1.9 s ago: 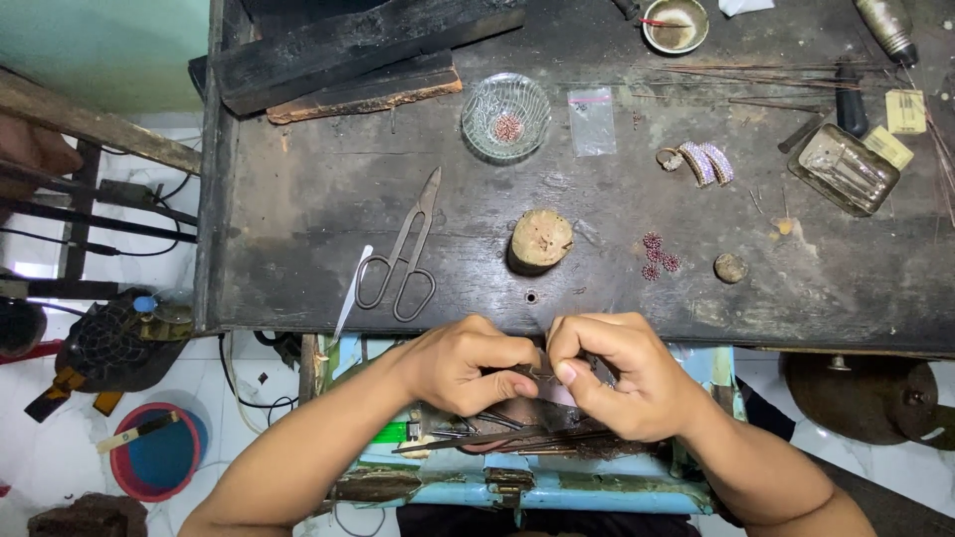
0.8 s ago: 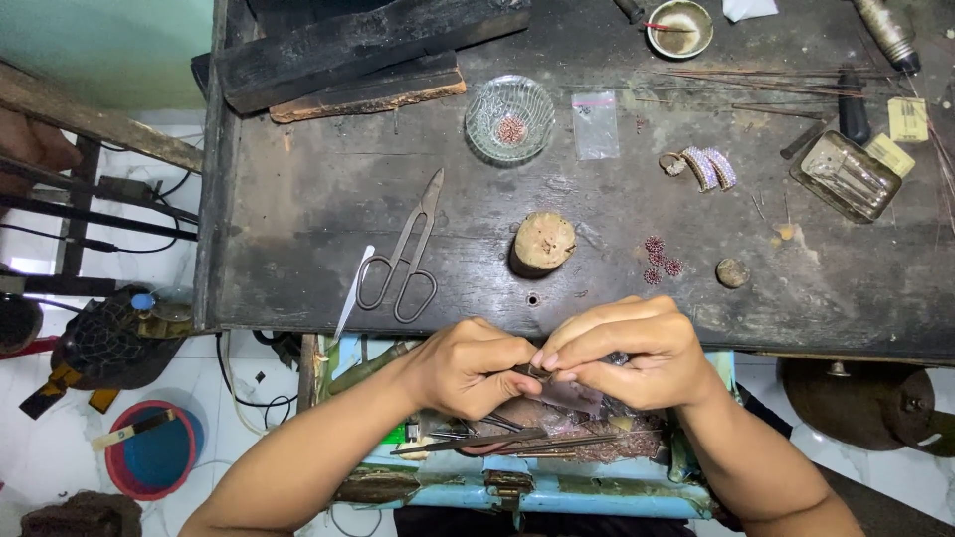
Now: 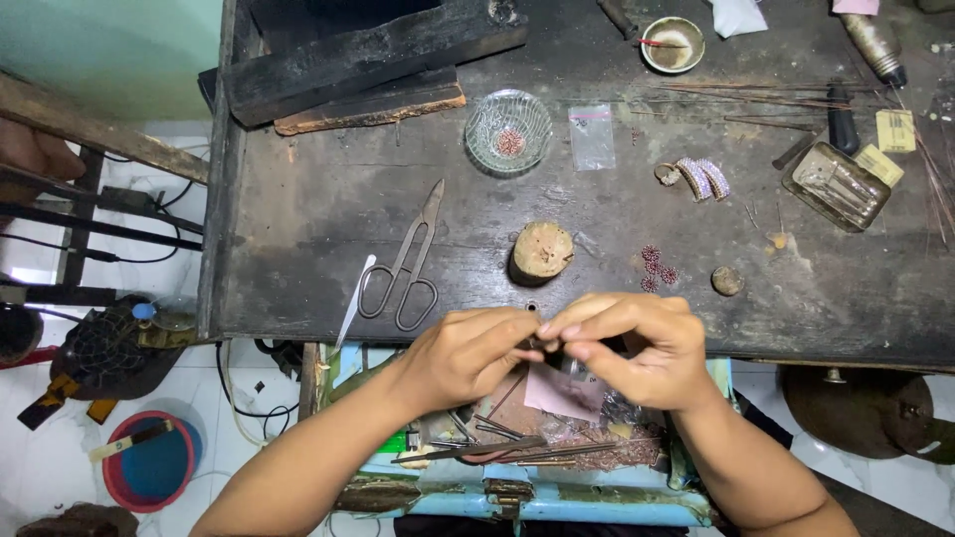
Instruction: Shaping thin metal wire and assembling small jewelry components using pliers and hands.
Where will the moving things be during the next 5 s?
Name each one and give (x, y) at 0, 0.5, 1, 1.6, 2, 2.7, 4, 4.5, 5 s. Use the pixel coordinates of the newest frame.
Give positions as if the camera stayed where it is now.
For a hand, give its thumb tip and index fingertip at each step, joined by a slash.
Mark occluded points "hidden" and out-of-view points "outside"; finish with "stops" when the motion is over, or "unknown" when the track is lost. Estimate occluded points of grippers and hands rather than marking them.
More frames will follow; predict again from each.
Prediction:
red-handled pliers: (533, 343) (534, 345) (521, 363) (523, 376) (525, 378) (524, 380) (431, 258) (414, 263) (414, 263)
short thin wire piece: (548, 345) (550, 345) (535, 361) (537, 378) (535, 379) (533, 384) hidden hidden hidden
left hand: (531, 352)/(545, 336) (527, 350)/(542, 332) (524, 353)/(537, 351) (528, 366)/(534, 368) (521, 364)/(530, 368) (527, 365)/(528, 370) (462, 272)/(429, 218) unknown
right hand: (563, 347)/(561, 344) (555, 348)/(564, 352) (535, 369)/(545, 360) (546, 374)/(550, 382) (538, 387)/(544, 379) (541, 383)/(545, 383) (594, 282)/(589, 271) (593, 295)/(591, 285) (597, 298)/(595, 284)

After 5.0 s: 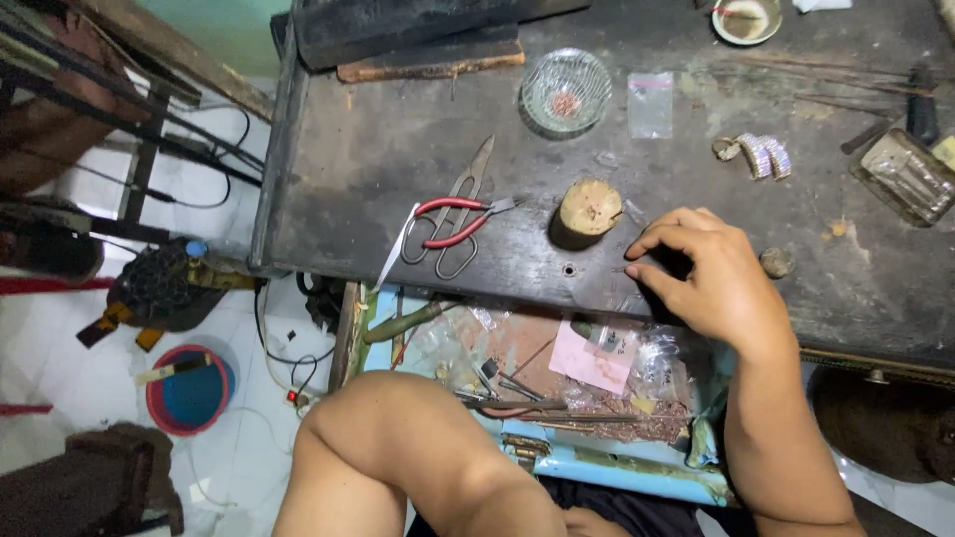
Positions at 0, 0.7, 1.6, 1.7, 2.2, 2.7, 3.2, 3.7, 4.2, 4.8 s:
red-handled pliers: (460, 216) (460, 216) (460, 216) (460, 216) (470, 212) (481, 207) (491, 203) (572, 253) (599, 280) (576, 310)
short thin wire piece: hidden hidden hidden hidden hidden (631, 216) (632, 236) (634, 253) (618, 278) (592, 316)
right hand: (636, 269)/(636, 255) (628, 249)/(628, 242) (639, 231)/(641, 234) (640, 224)/(644, 230) (672, 211)/(659, 214) (653, 226)/(643, 224) (644, 230)/(636, 233) (655, 245)/(642, 254) (642, 268)/(635, 276) (606, 327)/(613, 297)

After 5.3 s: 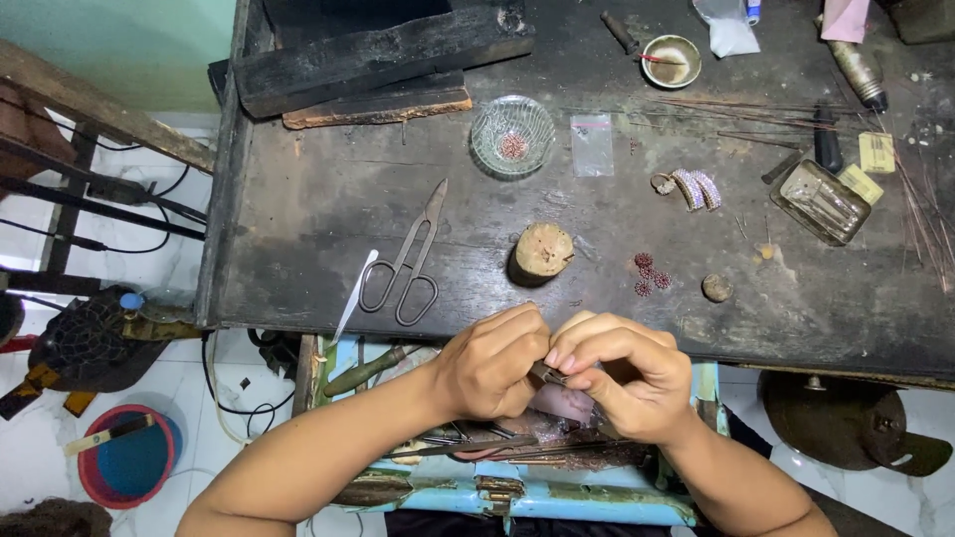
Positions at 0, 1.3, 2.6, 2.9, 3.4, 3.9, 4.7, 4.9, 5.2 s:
red-handled pliers: (543, 370) (444, 231) (518, 304) (521, 307) (524, 306) (522, 299) (526, 301) (523, 302) (537, 323)
short thin wire piece: (557, 374) hidden (574, 273) (611, 253) (602, 241) (585, 241) (581, 298) (582, 250) (568, 297)
left hand: (536, 351)/(534, 363) (459, 228)/(465, 209) (529, 317)/(552, 315) (531, 318)/(555, 319) (530, 312)/(554, 316) (528, 306)/(552, 313) (531, 306)/(553, 315) (527, 309)/(552, 314) (543, 332)/(564, 338)
right hand: (571, 376)/(567, 369) (585, 308)/(587, 309) (590, 274)/(581, 278) (628, 252)/(624, 251) (621, 241)/(616, 236) (599, 240)/(590, 236) (593, 295)/(589, 282) (598, 259)/(590, 247) (579, 289)/(574, 291)

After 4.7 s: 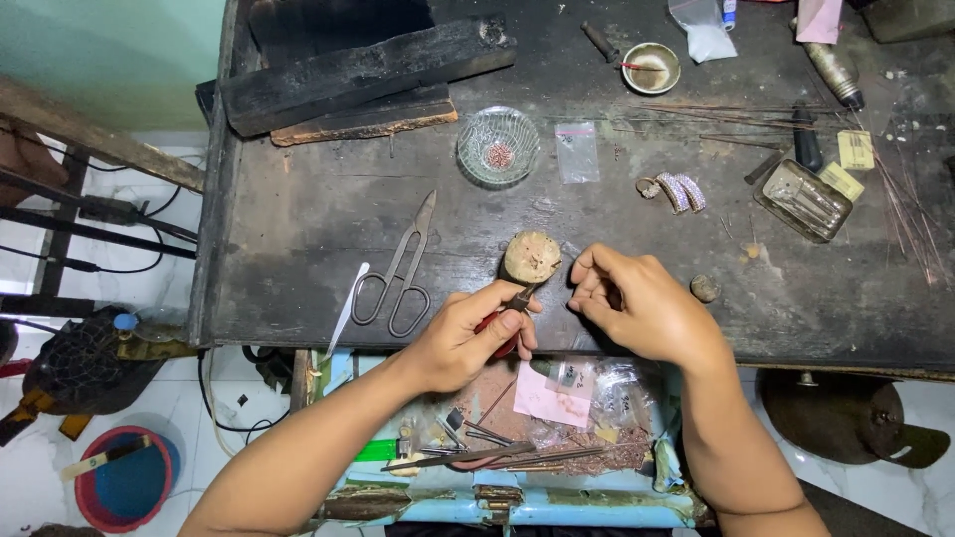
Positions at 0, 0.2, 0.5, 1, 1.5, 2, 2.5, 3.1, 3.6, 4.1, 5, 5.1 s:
red-handled pliers: (515, 307) (513, 309) (527, 330) (534, 344) (534, 345) (541, 346) (539, 348) (536, 353) (538, 356) (536, 359) (534, 388) (533, 390)
short thin wire piece: (571, 303) (570, 255) (556, 302) (555, 337) (554, 338) (560, 342) (558, 342) (555, 349) (557, 354) (558, 357) (555, 389) (554, 391)
left hand: (520, 312)/(543, 320) (517, 316)/(541, 320) (533, 337)/(554, 343) (538, 356)/(554, 354) (534, 356)/(549, 349) (538, 359)/(553, 348) (536, 352)/(549, 352) (538, 364)/(544, 355) (537, 367)/(548, 359) (540, 371)/(544, 364) (539, 402)/(530, 398) (538, 406)/(524, 401)
right hand: (583, 299)/(578, 286) (586, 263)/(577, 252) (566, 294)/(562, 296) (563, 319)/(560, 328) (566, 326)/(560, 329) (564, 330)/(574, 301) (562, 328)/(571, 297) (566, 333)/(571, 354) (564, 337)/(572, 358) (571, 338)/(569, 363) (566, 372)/(581, 394) (566, 377)/(581, 398)

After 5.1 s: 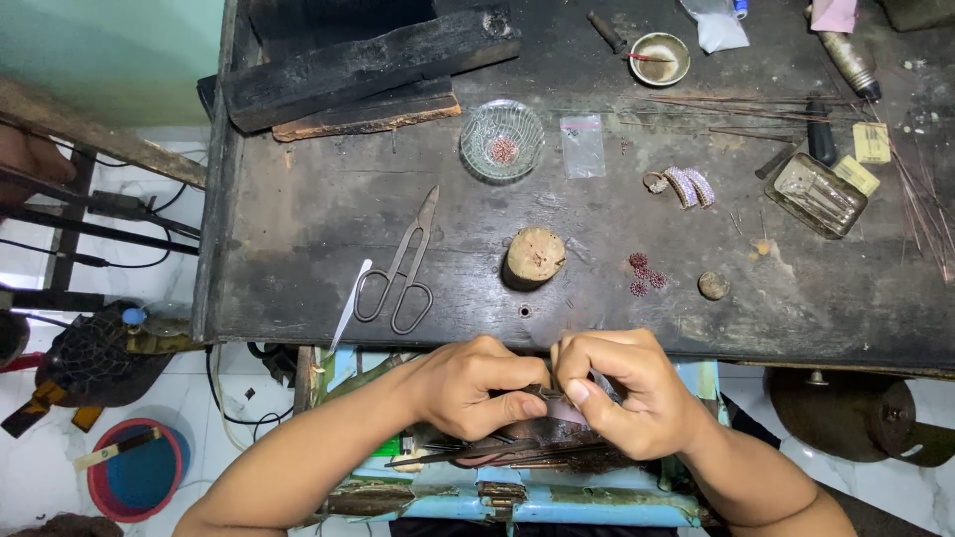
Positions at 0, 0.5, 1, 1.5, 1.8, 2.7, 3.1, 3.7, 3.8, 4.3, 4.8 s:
red-handled pliers: (536, 391) (525, 377) (542, 361) (541, 360) (542, 363) (541, 359) (540, 359) (535, 359) (536, 360) (536, 375) (528, 380)
short thin wire piece: (557, 392) (539, 380) (563, 358) (559, 355) (561, 357) (560, 355) (559, 354) (556, 356) (556, 357) (556, 375) (547, 381)
left hand: (540, 407)/(527, 401) (527, 385)/(527, 388) (539, 374)/(552, 358) (543, 374)/(555, 359) (546, 380)/(559, 362) (544, 379)/(554, 363) (544, 373)/(551, 362) (542, 369)/(547, 362) (543, 368)/(546, 365) (537, 380)/(554, 375) (534, 390)/(534, 393)
right hand: (569, 379)/(584, 400) (563, 378)/(538, 376) (572, 341)/(577, 358) (561, 343)/(576, 360) (564, 340)/(581, 362) (560, 337)/(579, 361) (559, 341)/(579, 359) (568, 337)/(565, 362) (567, 338)/(566, 364) (562, 354)/(574, 381) (566, 364)/(558, 371)

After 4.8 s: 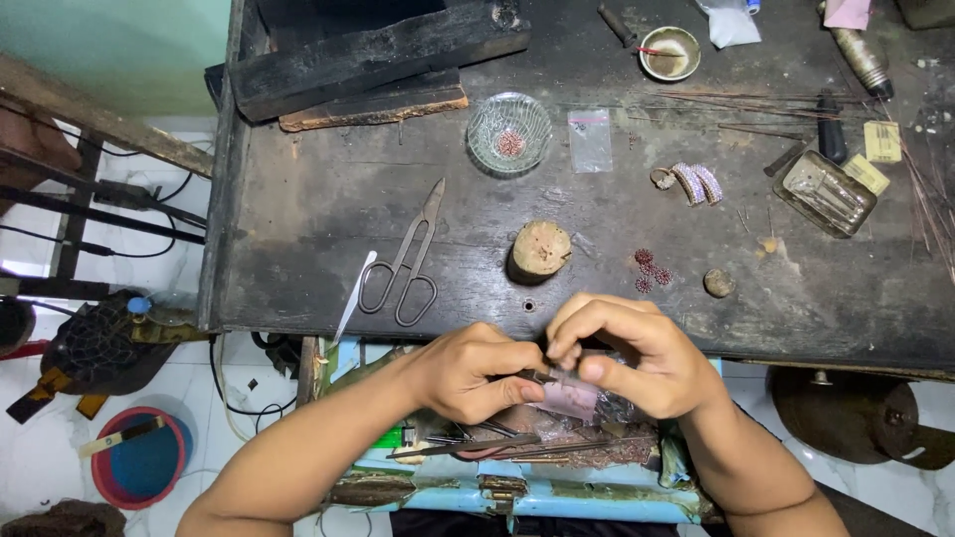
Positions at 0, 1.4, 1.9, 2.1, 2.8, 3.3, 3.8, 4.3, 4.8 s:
red-handled pliers: (531, 374) (539, 355) (538, 340) (538, 340) (526, 361) (528, 372) (524, 372) (526, 379) (526, 382)
short thin wire piece: (551, 376) (557, 358) (556, 337) (556, 337) (539, 360) (542, 373) (537, 376) (537, 381) (537, 386)
left hand: (537, 384)/(537, 388) (549, 362)/(549, 356) (536, 343)/(552, 326) (538, 344)/(552, 326) (542, 354)/(534, 359) (541, 361)/(537, 366) (526, 358)/(537, 362) stops
right hand: (571, 358)/(562, 366) (564, 356)/(566, 353) (561, 341)/(571, 344) (562, 339)/(570, 343) (539, 364)/(547, 357) (550, 370)/(550, 379) (544, 383)/(566, 359) (558, 386)/(604, 361) (566, 393)/(610, 362)

